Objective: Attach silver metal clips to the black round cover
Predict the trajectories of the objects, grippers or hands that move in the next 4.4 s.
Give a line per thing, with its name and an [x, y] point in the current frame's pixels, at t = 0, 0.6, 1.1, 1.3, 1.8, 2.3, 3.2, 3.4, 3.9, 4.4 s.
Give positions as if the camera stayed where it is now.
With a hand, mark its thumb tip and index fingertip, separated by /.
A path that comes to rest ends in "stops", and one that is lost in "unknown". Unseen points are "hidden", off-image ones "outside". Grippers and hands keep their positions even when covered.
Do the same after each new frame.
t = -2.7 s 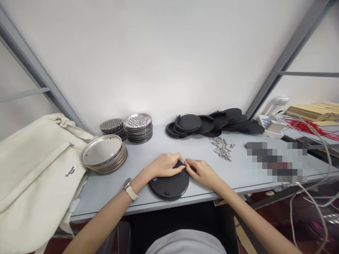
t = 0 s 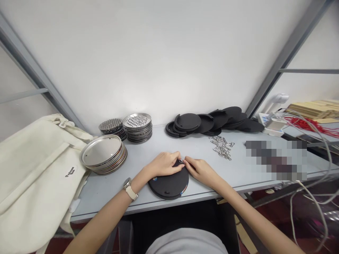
right hand: [186, 163]/[187, 168] [186, 165]/[189, 170] [186, 165]/[189, 170] [186, 165]/[188, 170] [186, 163]/[188, 169] [186, 162]/[186, 168] [186, 164]/[181, 163] stops

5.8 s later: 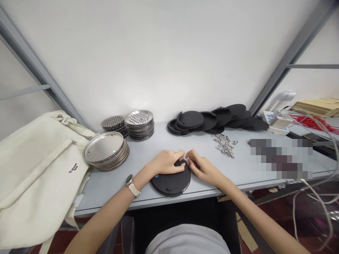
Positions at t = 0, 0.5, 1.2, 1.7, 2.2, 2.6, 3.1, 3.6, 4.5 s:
right hand: [189, 162]/[188, 161] [188, 162]/[187, 164] [189, 163]/[190, 164] [189, 162]/[189, 165] [189, 163]/[191, 168] [188, 162]/[191, 168] [187, 163]/[191, 168] [190, 159]/[195, 165] [188, 161]/[189, 167]

